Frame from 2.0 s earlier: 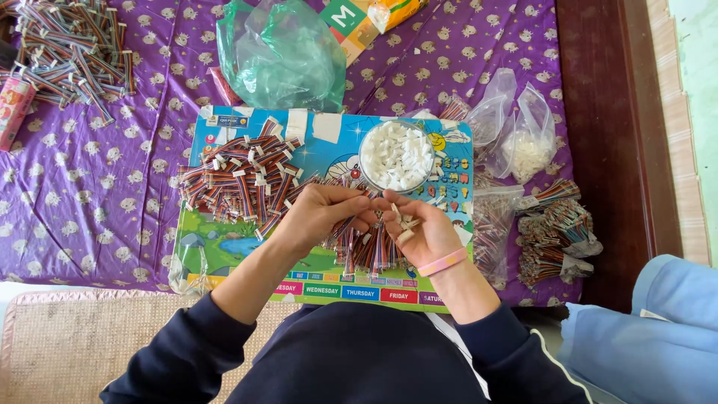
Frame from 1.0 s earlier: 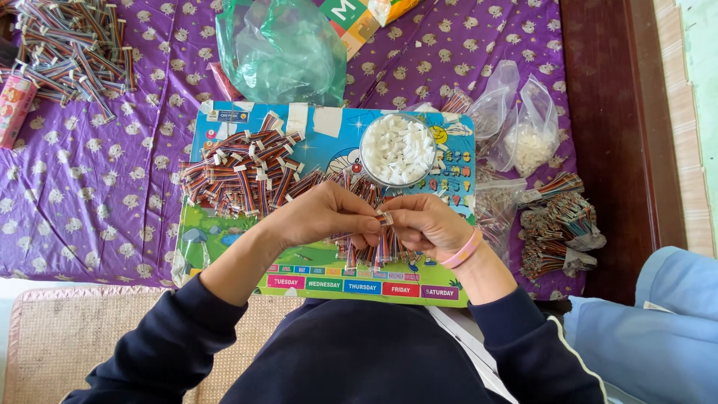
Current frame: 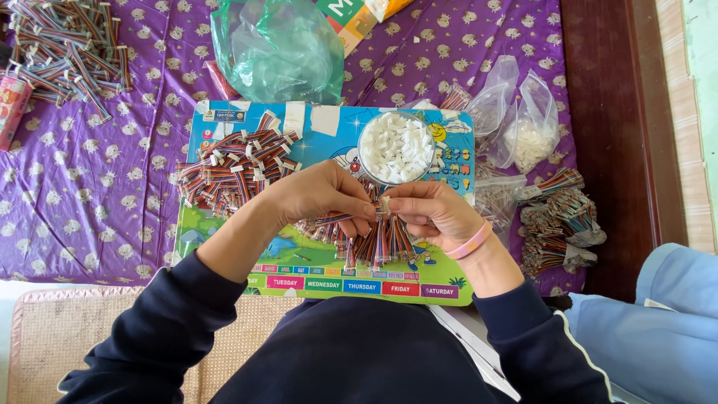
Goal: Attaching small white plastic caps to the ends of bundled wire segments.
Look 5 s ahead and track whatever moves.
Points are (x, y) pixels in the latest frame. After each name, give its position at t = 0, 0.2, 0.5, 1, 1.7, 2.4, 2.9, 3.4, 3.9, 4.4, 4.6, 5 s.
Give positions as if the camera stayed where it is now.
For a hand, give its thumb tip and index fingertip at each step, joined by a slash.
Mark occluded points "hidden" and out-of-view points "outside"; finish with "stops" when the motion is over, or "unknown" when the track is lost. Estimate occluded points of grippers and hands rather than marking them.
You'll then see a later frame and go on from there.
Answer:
multicolored wire segment: (342, 217) (342, 219) (350, 213) (373, 194) (369, 195) (371, 192) (370, 196) (359, 186) hidden hidden hidden hidden
multicolored wire segment: hidden hidden hidden hidden hidden hidden hidden hidden hidden (350, 214) (354, 199) (363, 194)
small white plastic cap: (385, 203) (384, 204) (382, 198) (384, 195) (383, 191) (385, 188) (382, 194) (369, 188) hidden hidden hidden hidden
left hand: (372, 216)/(377, 217) (373, 216)/(378, 216) (372, 206)/(377, 211) (374, 200)/(377, 211) (371, 194)/(372, 212) (369, 198)/(385, 208) (367, 194)/(367, 212) (362, 189)/(357, 204) (349, 225)/(339, 229) (350, 208)/(340, 220) (364, 212)/(362, 216) (354, 164)/(366, 162)
right hand: (393, 205)/(387, 198) (392, 206)/(386, 200) (385, 199)/(383, 194) (383, 201)/(383, 195) (385, 197)/(384, 191) (387, 194)/(387, 188) (379, 200)/(381, 194) (381, 184)/(376, 185) (394, 187)/(385, 198) (354, 229)/(346, 236) (359, 224)/(353, 226) (368, 215)/(367, 218)

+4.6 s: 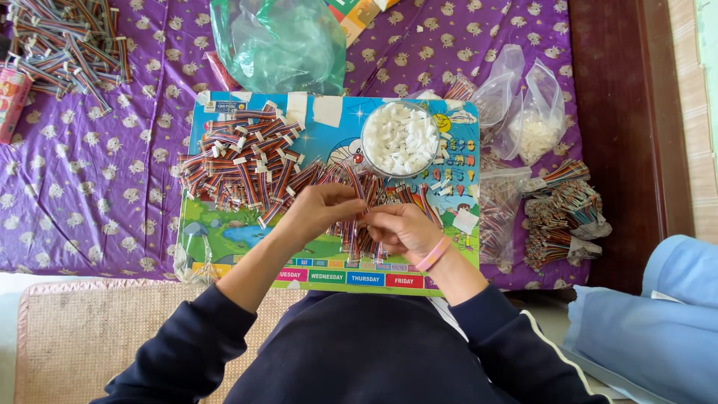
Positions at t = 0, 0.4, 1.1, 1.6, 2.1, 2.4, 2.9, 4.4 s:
multicolored wire segment: (358, 193) (366, 188) (404, 208) (388, 215) (387, 223) (374, 212) (347, 210) (357, 214)
small white plastic cap: hidden hidden hidden (400, 181) (387, 191) (392, 194) (394, 197) (387, 202)
left hand: (368, 206)/(366, 211) (358, 158)/(370, 156) (403, 192)/(403, 202) (383, 190)/(390, 196) (383, 204)/(390, 208) (385, 203)/(393, 209) (383, 210)/(388, 213) (376, 211)/(378, 218)
right hand: (363, 218)/(357, 220) (371, 209)/(370, 213) (380, 170)/(379, 176) (407, 178)/(395, 169) (391, 185)/(386, 181) (392, 200)/(386, 192) (403, 200)/(394, 189) (391, 208)/(389, 197)

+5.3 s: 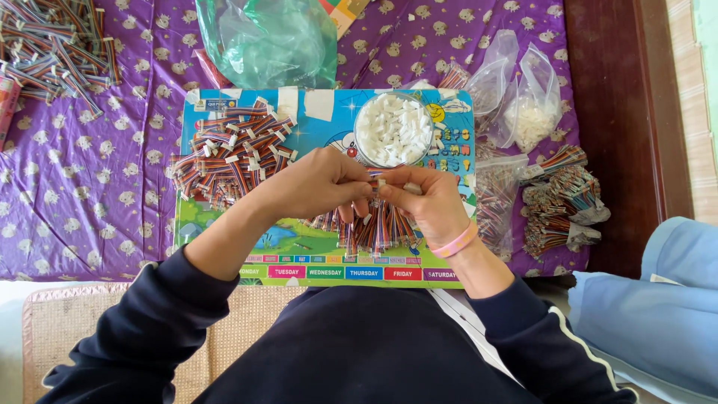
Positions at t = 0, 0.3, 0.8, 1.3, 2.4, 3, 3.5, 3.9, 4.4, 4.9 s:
multicolored wire segment: hidden hidden hidden (380, 169) (383, 195) (377, 195) (373, 199) (377, 209) (389, 214) (342, 207)
small white plastic cap: hidden hidden hidden hidden hidden hidden hidden (398, 168) (389, 187) (391, 189)
left hand: (367, 191)/(380, 203) (365, 182)/(373, 190) (307, 163)/(308, 160) (363, 169)/(363, 170) (396, 180)/(401, 189) (396, 171)/(401, 177) (395, 180)/(399, 182) (374, 176)/(380, 178) (386, 200)/(392, 201) (376, 202)/(383, 203)
right hand: (381, 187)/(379, 178) (372, 185)/(371, 176) (413, 146)/(408, 146) (418, 164)/(411, 163) (383, 154)/(379, 166) (395, 149)/(396, 173) (390, 153)/(388, 177) (403, 175)/(384, 159) (393, 193)/(383, 181) (402, 192)/(391, 181)

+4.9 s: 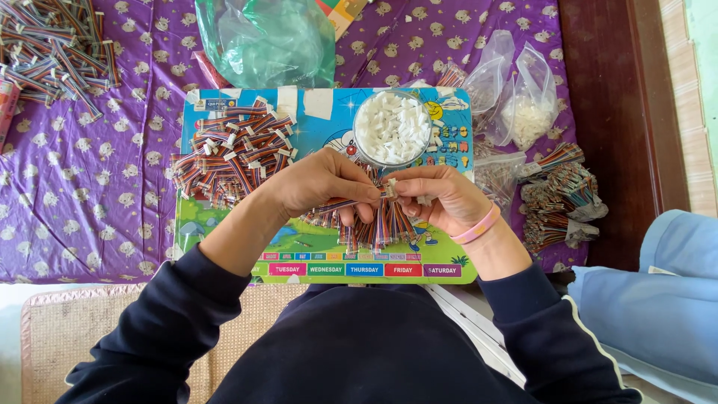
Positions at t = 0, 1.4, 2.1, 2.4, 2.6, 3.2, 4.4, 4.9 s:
multicolored wire segment: (342, 203) (342, 208) (368, 188) (355, 184) (357, 185) (364, 190) (373, 187) (376, 184)
left hand: (376, 198)/(382, 199) (374, 203)/(379, 204) (377, 181)/(378, 189) (376, 165)/(381, 180) (379, 168)/(383, 183) (383, 172)/(387, 193) (376, 183)/(374, 207) (375, 184)/(376, 194)
right hand: (401, 188)/(390, 177) (390, 196)/(385, 187) (380, 187)/(380, 179) (389, 180)/(388, 171) (389, 180)/(387, 171) (392, 185)/(390, 175) (387, 187)/(387, 180) (387, 190)/(387, 181)

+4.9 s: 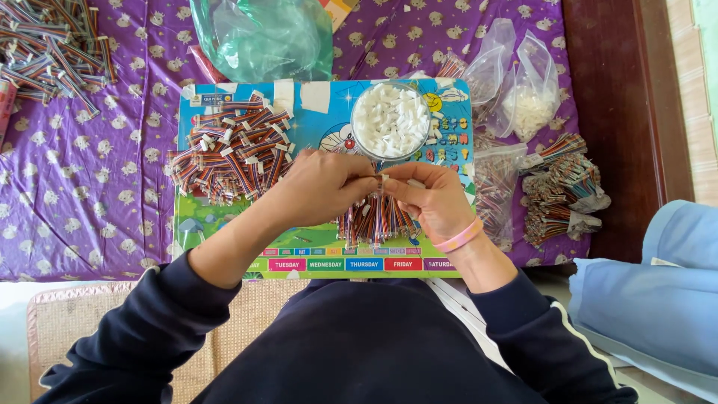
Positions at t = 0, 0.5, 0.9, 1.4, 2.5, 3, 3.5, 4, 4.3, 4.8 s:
multicolored wire segment: (372, 180) (332, 169) hidden hidden hidden hidden hidden hidden hidden hidden
multicolored wire segment: hidden hidden (379, 212) (376, 160) (408, 191) (395, 205) (377, 205) (342, 207) stops
small white plastic cap: (385, 177) (348, 166) hidden hidden hidden hidden hidden hidden hidden hidden
small white plastic cap: hidden hidden hidden hidden hidden (386, 170) (393, 191) stops
handful of white plastic caps: hidden hidden hidden hidden hidden (417, 185) (413, 204) hidden hidden hidden
left hand: (371, 179)/(373, 190) (338, 168)/(342, 173) (339, 182)/(336, 178) (389, 167)/(386, 177) (395, 170)/(399, 178) (379, 179)/(385, 183) (382, 202)/(394, 203) (378, 204)/(383, 207) stops
right hand: (384, 185)/(385, 176) (391, 174)/(388, 174) (375, 232)/(390, 240) (392, 181)/(386, 194) (392, 144)/(386, 150) (401, 170)/(390, 158) (393, 191)/(384, 183) (405, 193)/(395, 183) stops

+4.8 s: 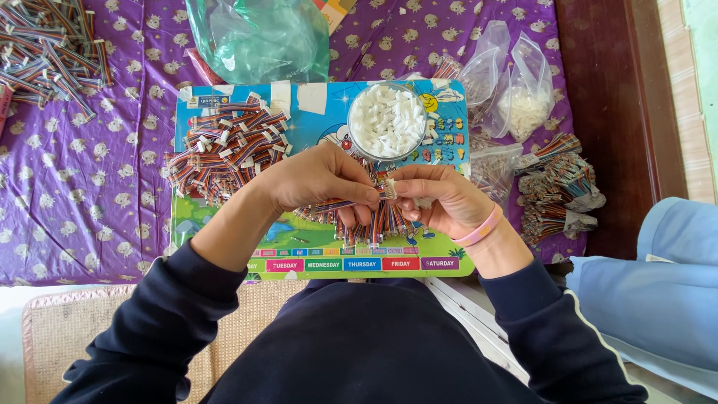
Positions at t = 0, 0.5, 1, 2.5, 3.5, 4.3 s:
multicolored wire segment: (340, 203) (340, 204) (340, 205) (361, 192) (361, 177) hidden
small white plastic cap: (389, 187) (392, 194) (388, 192) (389, 180) (376, 174) hidden
left hand: (375, 203)/(381, 203) (376, 204)/(383, 206) (374, 204)/(383, 206) (375, 173)/(378, 188) (369, 175)/(366, 193) (380, 194)/(380, 200)
right hand: (401, 190)/(392, 180) (400, 198)/(391, 185) (395, 196)/(388, 185) (391, 185)/(390, 179) (387, 175)/(381, 174) (412, 208)/(427, 212)

